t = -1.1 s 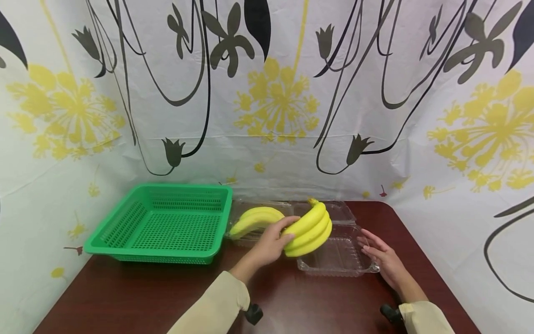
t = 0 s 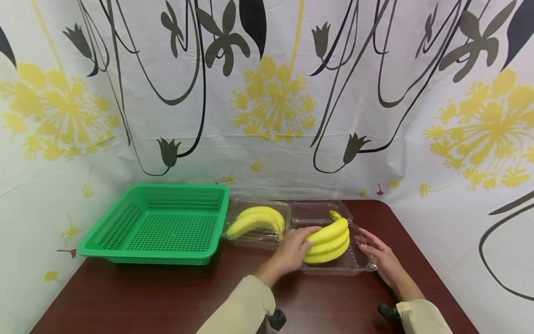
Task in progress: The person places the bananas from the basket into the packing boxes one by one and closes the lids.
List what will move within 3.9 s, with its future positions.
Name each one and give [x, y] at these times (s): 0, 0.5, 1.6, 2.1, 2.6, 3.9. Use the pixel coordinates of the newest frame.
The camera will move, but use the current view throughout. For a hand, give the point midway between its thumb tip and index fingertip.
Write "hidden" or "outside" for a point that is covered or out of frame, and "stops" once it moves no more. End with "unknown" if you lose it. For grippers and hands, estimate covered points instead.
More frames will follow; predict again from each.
bunch of yellow bananas: [329, 242] [331, 247] [331, 252] [328, 254] stops
left hand: [322, 235] [326, 240] [322, 240] [308, 244] [304, 254] [303, 255]
right hand: [366, 237] [365, 236] [366, 236] [366, 237] [366, 236] [369, 220]

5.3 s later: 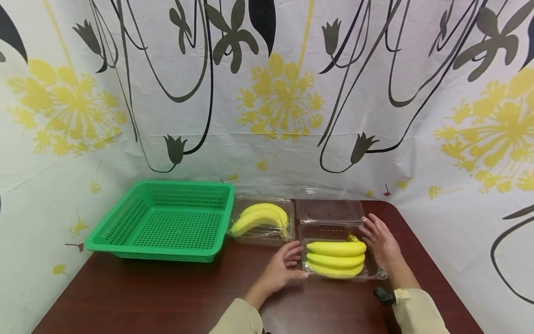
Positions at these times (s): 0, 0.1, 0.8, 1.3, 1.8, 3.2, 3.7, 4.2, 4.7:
right hand: [377, 218] [378, 218] [379, 217] [377, 217] [381, 217] [388, 225] [382, 232] [378, 235] [378, 234]

